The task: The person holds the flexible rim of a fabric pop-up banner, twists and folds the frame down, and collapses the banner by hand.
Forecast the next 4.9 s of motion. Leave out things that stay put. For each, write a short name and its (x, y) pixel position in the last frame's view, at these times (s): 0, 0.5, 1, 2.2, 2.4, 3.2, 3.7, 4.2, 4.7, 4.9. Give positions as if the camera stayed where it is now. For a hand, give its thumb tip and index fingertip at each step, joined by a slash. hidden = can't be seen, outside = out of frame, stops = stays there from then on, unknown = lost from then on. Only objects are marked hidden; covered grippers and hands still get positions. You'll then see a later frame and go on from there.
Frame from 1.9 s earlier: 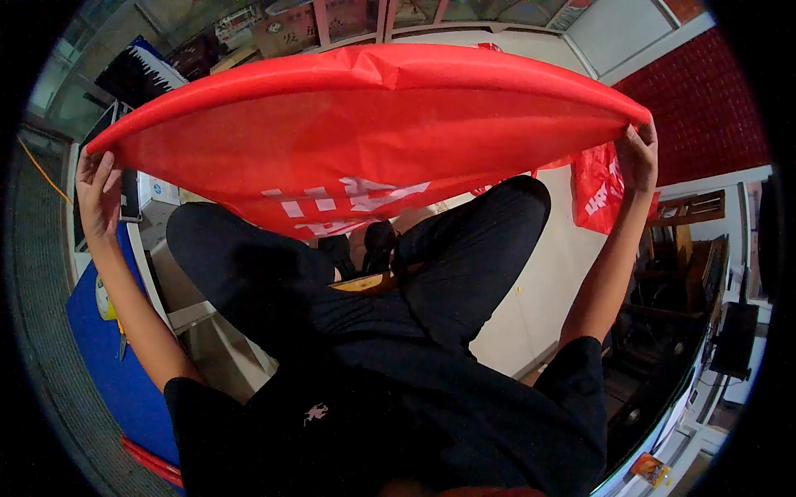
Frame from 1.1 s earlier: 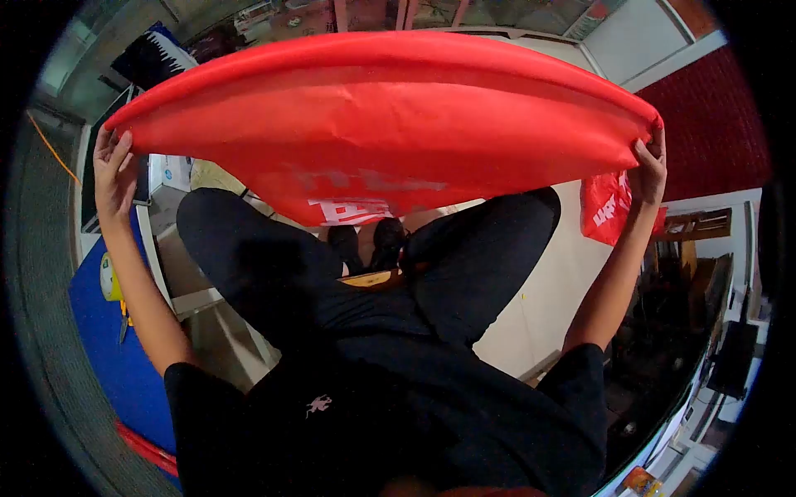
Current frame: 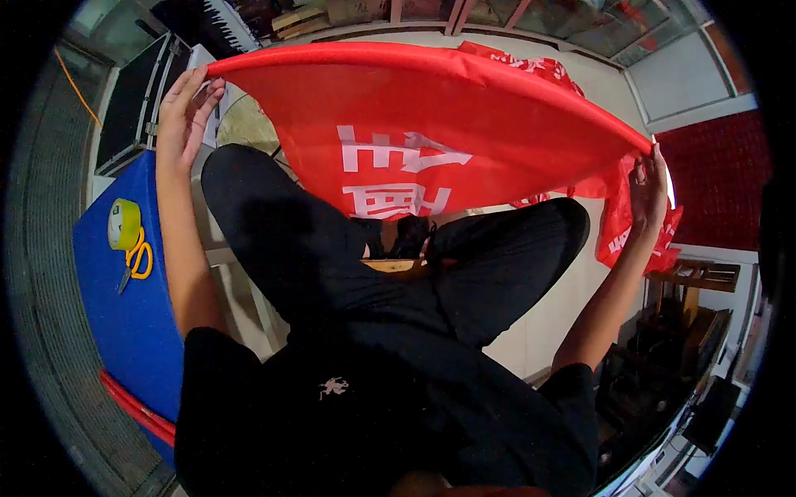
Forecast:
red fabric banner with white lettering: (417, 114) (418, 119) (420, 115) (452, 132) (451, 133) (461, 104) (445, 100) (431, 107) stops
left hand: (198, 75)/(207, 68) (213, 77)/(214, 74) (213, 91)/(203, 92) (246, 111)/(252, 101) (246, 108)/(252, 101) (377, 38)/(410, 13) (377, 39)/(396, 18) (359, 60)/(361, 41) (333, 63)/(354, 35) (344, 65)/(357, 38)
right hand: (657, 154)/(652, 144) (645, 160)/(648, 146) (650, 180)/(658, 166) (594, 188)/(619, 173) (535, 168)/(546, 134) (580, 103)/(574, 77) (589, 101)/(580, 72) (586, 115)/(576, 82) (594, 117)/(582, 89) (594, 115)/(584, 84)

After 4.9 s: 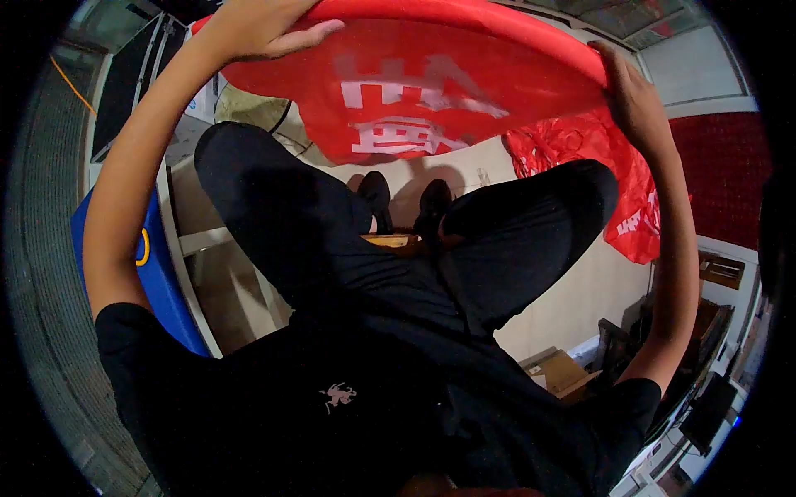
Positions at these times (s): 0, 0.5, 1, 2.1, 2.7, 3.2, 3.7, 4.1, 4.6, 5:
red fabric banner with white lettering: (429, 62) (430, 63) (428, 64) (429, 64) (422, 63) (418, 64) (414, 53) (411, 60) (410, 61) (418, 53)
left hand: (331, 19)/outside (317, 31)/(328, 4) (294, 40)/(304, 12) (279, 42)/(285, 14) (272, 45)/(271, 19) (266, 44)/(288, 13) (244, 44)/(262, 7) (236, 62)/(256, 29) (250, 57)/(265, 26) (272, 57)/(284, 21)
right hand: (609, 85)/(600, 51) (611, 86)/(599, 53) (624, 101)/(615, 69) (617, 100)/(608, 73) (605, 90)/(603, 64) (606, 88)/(602, 62) (615, 98)/(612, 65) (621, 101)/(609, 71) (610, 101)/(602, 74) (608, 103)/(603, 74)

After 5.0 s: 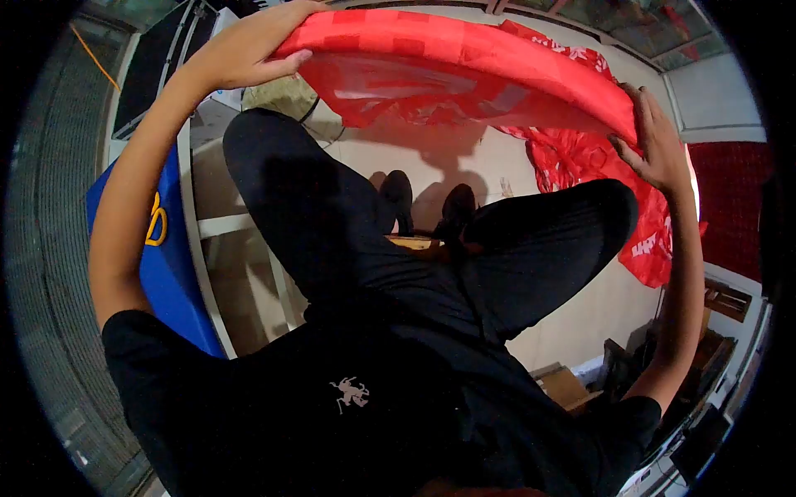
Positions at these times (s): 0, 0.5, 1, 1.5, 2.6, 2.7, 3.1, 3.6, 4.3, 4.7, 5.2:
red fabric banner with white lettering: (460, 60) (459, 60) (448, 57) (468, 72) (461, 108) (469, 118) (479, 116) (450, 118) (418, 111) (419, 99) (409, 110)
left hand: (314, 48)/(329, 13) (287, 44)/(311, 8) (249, 54)/(271, 20) (302, 59)/(320, 31) (242, 113)/(236, 70) (221, 94)/(224, 72) (221, 113)/(212, 85) (220, 122)/(216, 101) (216, 99)/(223, 101) (212, 97)/(216, 87) (200, 116)/(212, 107)
right hand: (635, 126)/(633, 97) (639, 122)/(635, 87) (648, 135)/(643, 105) (640, 149)/(637, 111) (662, 211)/(665, 170) (669, 196)/(662, 176) (657, 203)/(646, 189) (639, 201)/(640, 191) (648, 194)/(639, 187) (650, 199)/(645, 187) (649, 202)/(640, 190)

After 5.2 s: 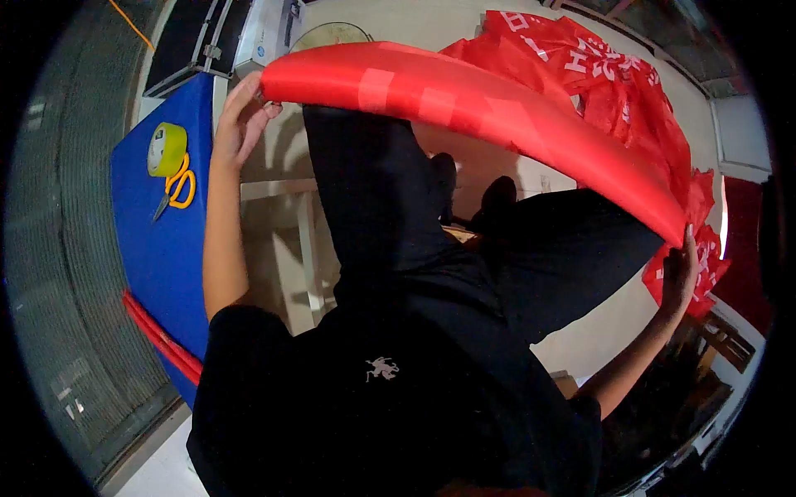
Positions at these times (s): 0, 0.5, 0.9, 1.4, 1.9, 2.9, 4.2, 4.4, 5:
red fabric banner with white lettering: (485, 104) (481, 99) (502, 114) (509, 100) (508, 133) (508, 126) (527, 77) (531, 50) (543, 42)
left hand: (253, 80)/(267, 72) (266, 85)/(270, 71) (272, 65)/(282, 62) (266, 59)/(268, 52) (272, 102)/(273, 87) (277, 76)/(286, 75) (243, 14)/(245, 7) outside (238, 3)/outside
right hand: (690, 238)/(683, 224) (692, 250)/(692, 237) (690, 239)/(688, 225) (698, 237)/(691, 225) (690, 265)/(684, 253) (691, 255)/(689, 243) (725, 237)/(722, 217) (731, 205)/(730, 186) (724, 195)/(720, 192)

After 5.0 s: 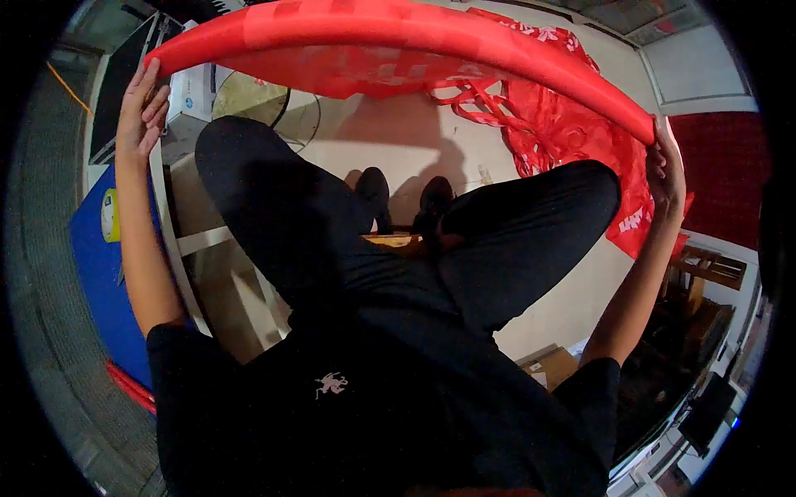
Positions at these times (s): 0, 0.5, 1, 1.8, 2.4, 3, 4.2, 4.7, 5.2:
red fabric banner with white lettering: (417, 35) (421, 47) (412, 63) (412, 66) (420, 71) (423, 89) (426, 74) (421, 73) (414, 75)
left hand: (152, 67)/(160, 60) (161, 69)/(171, 62) (179, 79)/(186, 84) (177, 80)/(186, 73) (187, 78)/(194, 72) (205, 84)/(209, 85) (189, 79)/(197, 73) (180, 82)/(194, 77) (193, 76)/(198, 72)
right hand: (659, 127)/(655, 126) (663, 140)/(656, 132) (664, 153)/(657, 134) (657, 160)/(670, 146) (669, 169)/(670, 155) (661, 160)/(649, 151) (656, 160)/(651, 157) (662, 159)/(657, 149) (654, 165)/(645, 158)

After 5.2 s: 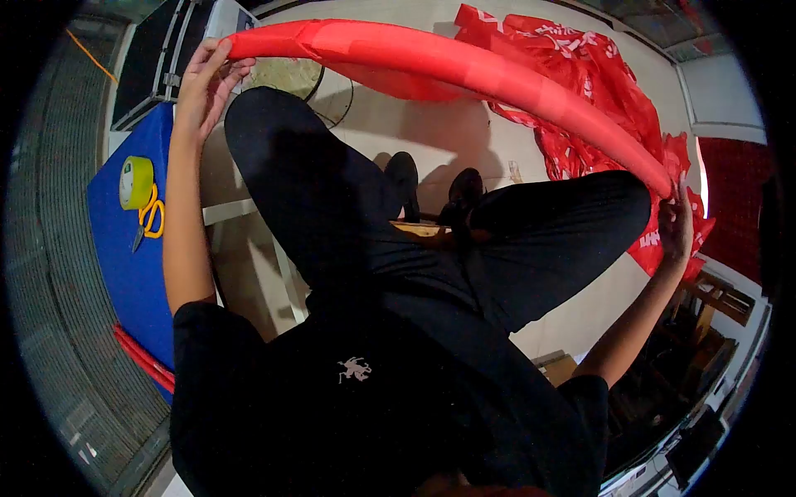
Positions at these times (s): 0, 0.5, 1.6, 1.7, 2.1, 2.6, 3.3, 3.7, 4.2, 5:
red fabric banner with white lettering: (463, 66) (474, 65) (467, 59) (475, 77) (484, 90) (478, 79) (478, 90) (471, 85) (474, 82) (485, 77)
left hand: (226, 46)/(232, 42) (245, 50)/(259, 49) (218, 42)/(229, 38) (235, 49)/(240, 55) (234, 54)/(245, 56) (231, 55)/(248, 44) (251, 51)/(257, 65) (253, 47)/(262, 47) (266, 39)/(265, 64) (242, 39)/(257, 35)
right hand: (685, 188)/(677, 179) (696, 193)/(692, 180) (686, 199)/(682, 184) (681, 198)/(674, 186) (689, 207)/(685, 192) (670, 213)/(678, 196) (695, 215)/(692, 198) (661, 211)/(671, 186) (671, 205)/(682, 186) (696, 218)/(690, 200)

